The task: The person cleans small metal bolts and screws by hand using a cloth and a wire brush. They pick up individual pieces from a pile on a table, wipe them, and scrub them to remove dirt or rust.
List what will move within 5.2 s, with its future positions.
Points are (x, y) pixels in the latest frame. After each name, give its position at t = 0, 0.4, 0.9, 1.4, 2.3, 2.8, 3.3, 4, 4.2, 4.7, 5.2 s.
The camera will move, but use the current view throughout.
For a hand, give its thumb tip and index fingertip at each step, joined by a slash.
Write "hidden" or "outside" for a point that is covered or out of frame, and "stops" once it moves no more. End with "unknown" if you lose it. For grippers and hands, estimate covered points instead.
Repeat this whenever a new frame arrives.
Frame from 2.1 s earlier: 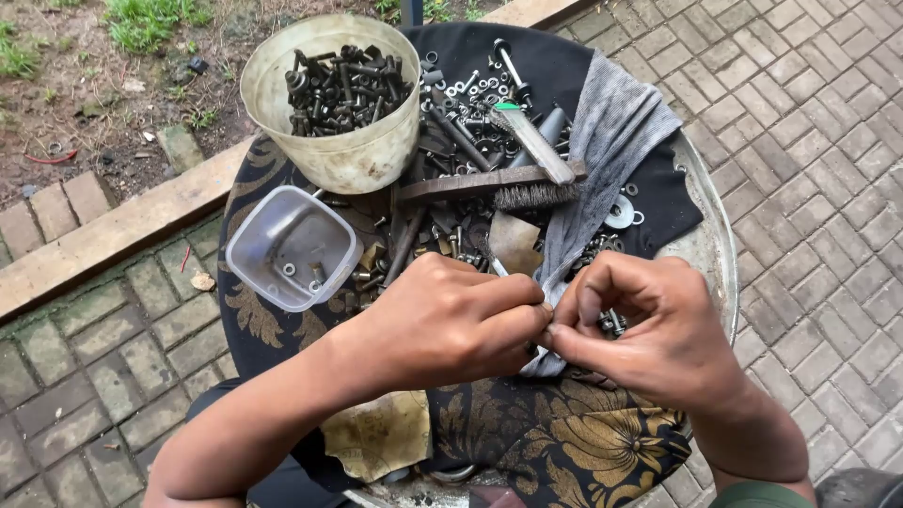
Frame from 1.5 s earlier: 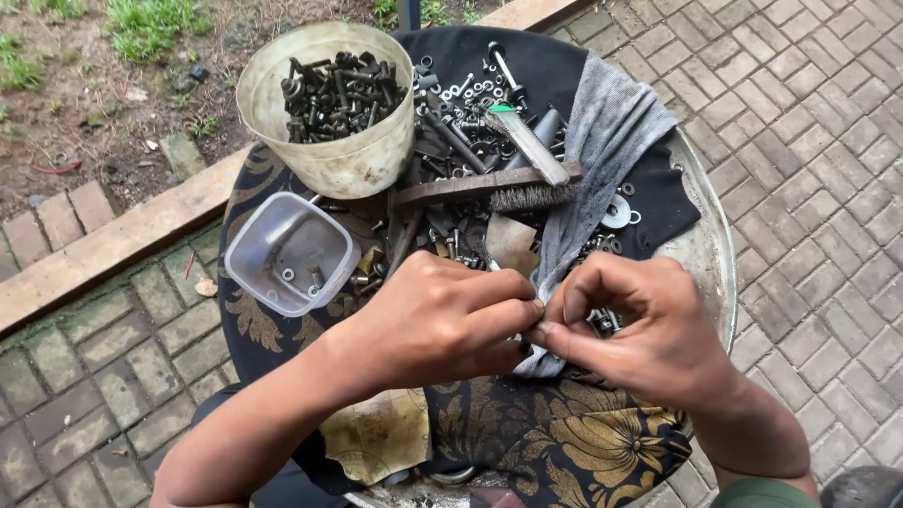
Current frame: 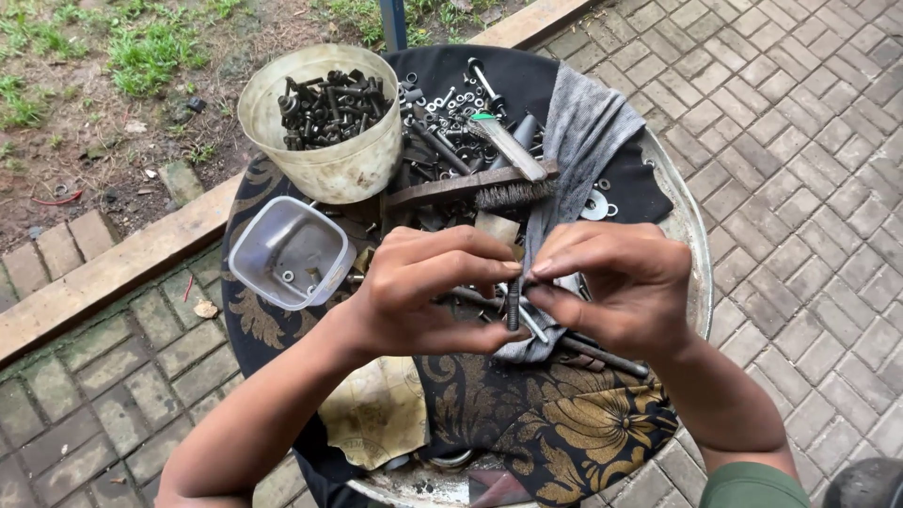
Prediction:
small dark metal bolt: (512, 306) (517, 331) (511, 323) (510, 310) (507, 261) (446, 296) (449, 298) (444, 285) stops
left hand: (524, 324)/(514, 280) (518, 353)/(513, 306) (517, 343)/(512, 297) (519, 328)/(509, 285) (512, 270)/(508, 247) (430, 310)/(444, 301) (438, 306)/(437, 297) (436, 292)/(436, 284) stops
right hand: (526, 292)/(537, 277) (533, 324)/(532, 307) (523, 310)/(519, 296) (522, 304)/(521, 290) (499, 268)/(509, 270) (466, 285)/(464, 284) (469, 300)/(463, 301) (458, 279)/(452, 283) (451, 279)/(452, 285) (444, 292)/(450, 298) (446, 283)/(454, 288)

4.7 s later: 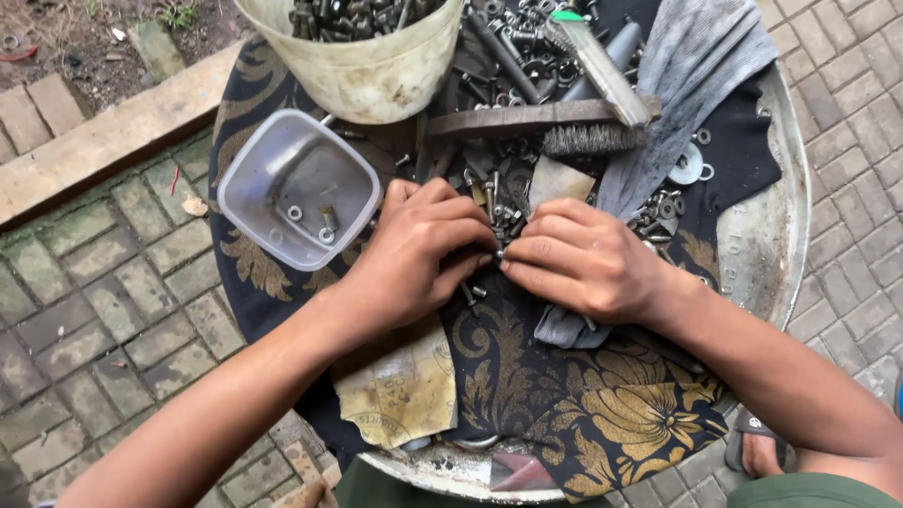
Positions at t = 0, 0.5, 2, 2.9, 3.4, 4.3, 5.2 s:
small dark metal bolt: (497, 255) (499, 255) (499, 275) stops
left hand: (489, 259)/(492, 252) (486, 261)/(492, 254) (482, 285)/(483, 274) (483, 284)/(479, 275) (481, 286)/(479, 275) (483, 287)/(484, 276) (486, 288)/(488, 280)

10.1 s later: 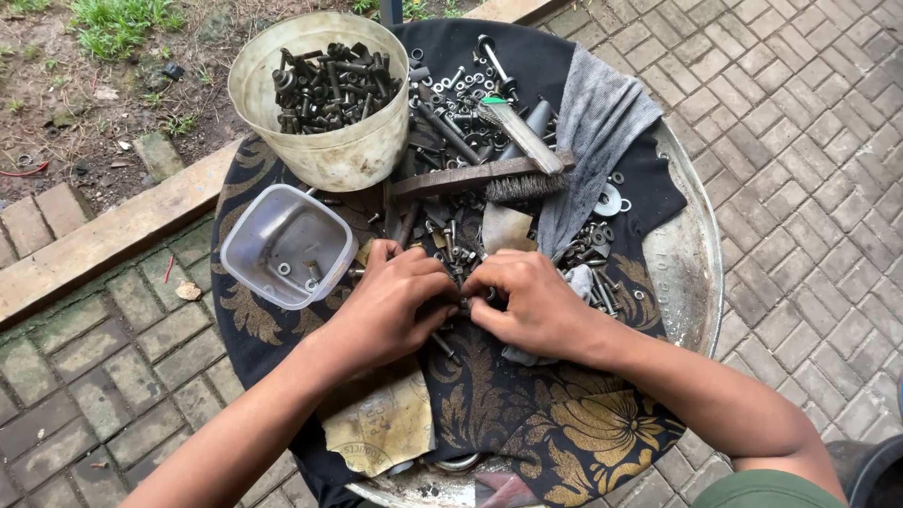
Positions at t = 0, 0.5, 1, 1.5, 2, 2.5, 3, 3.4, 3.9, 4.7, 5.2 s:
right hand: (474, 296)/(465, 298) (479, 290)/(471, 289) (478, 298)/(464, 300) (479, 297)/(470, 294) (480, 298)/(469, 297) (481, 301)/(474, 300) (480, 298)/(483, 296) (478, 296)/(479, 294) (487, 275)/(485, 273) (478, 304)/(470, 305) (481, 296)/(468, 298)

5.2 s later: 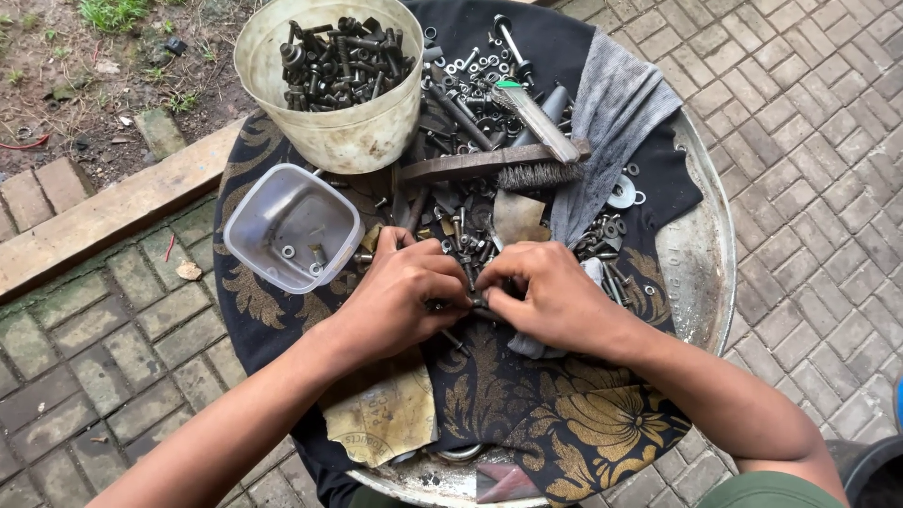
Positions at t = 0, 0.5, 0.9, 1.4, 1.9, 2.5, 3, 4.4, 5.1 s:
small dark metal bolt: (476, 301) (474, 303) (474, 299) (474, 302) (475, 298) (480, 305) (463, 338) (409, 338) (423, 345)
worn yellow sandpaper sheet: (378, 408) (378, 408) (378, 408) (378, 408) (378, 408) (378, 408) (378, 408) (411, 370) (423, 367)
left hand: (463, 314)/(456, 315) (464, 311)/(460, 313) (465, 313)/(462, 315) (464, 313)/(459, 315) (463, 314)/(459, 316) (463, 319)/(458, 318) (443, 346)/(448, 342) (400, 347)/(404, 343) (418, 352)/(418, 350)
right hand: (490, 289)/(476, 290) (489, 295)/(476, 302) (491, 291)/(480, 296) (485, 302)/(479, 307) (491, 293)/(481, 298) (497, 283)/(494, 279) (483, 349)/(472, 361) (451, 393)/(451, 398) (442, 342)/(431, 341)

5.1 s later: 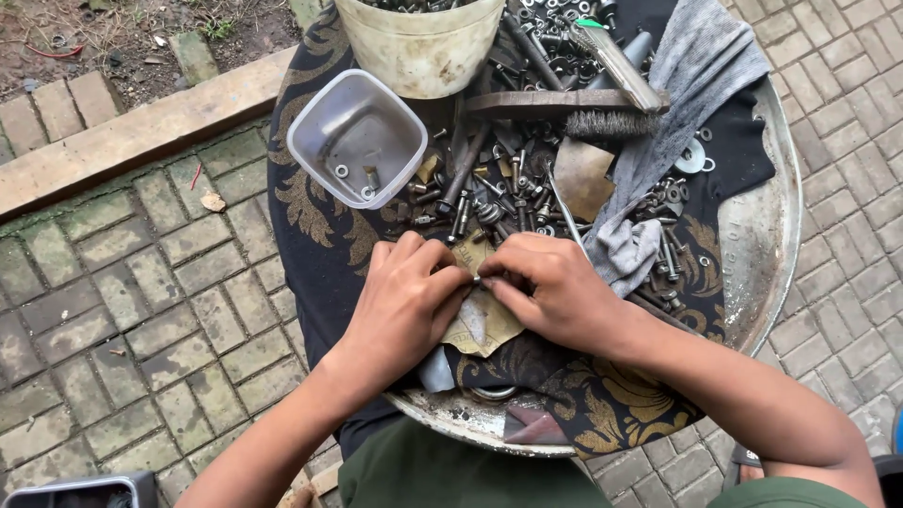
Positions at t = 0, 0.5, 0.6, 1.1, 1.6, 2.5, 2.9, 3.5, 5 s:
left hand: (466, 287)/(466, 285) (463, 290)/(461, 282) (463, 291)/(463, 283) (462, 292)/(464, 286) (459, 294)/(466, 290) (461, 293)/(463, 291) (462, 295)/(463, 291) (462, 296)/(465, 292) (466, 277)/(480, 263)
right hand: (492, 278)/(482, 275) (490, 277)/(481, 277) (484, 289)/(479, 283) (486, 274)/(485, 273) (484, 279)/(485, 282) (479, 307)/(480, 309) (500, 271)/(495, 267) (498, 261)/(496, 261) (488, 282)/(488, 283)

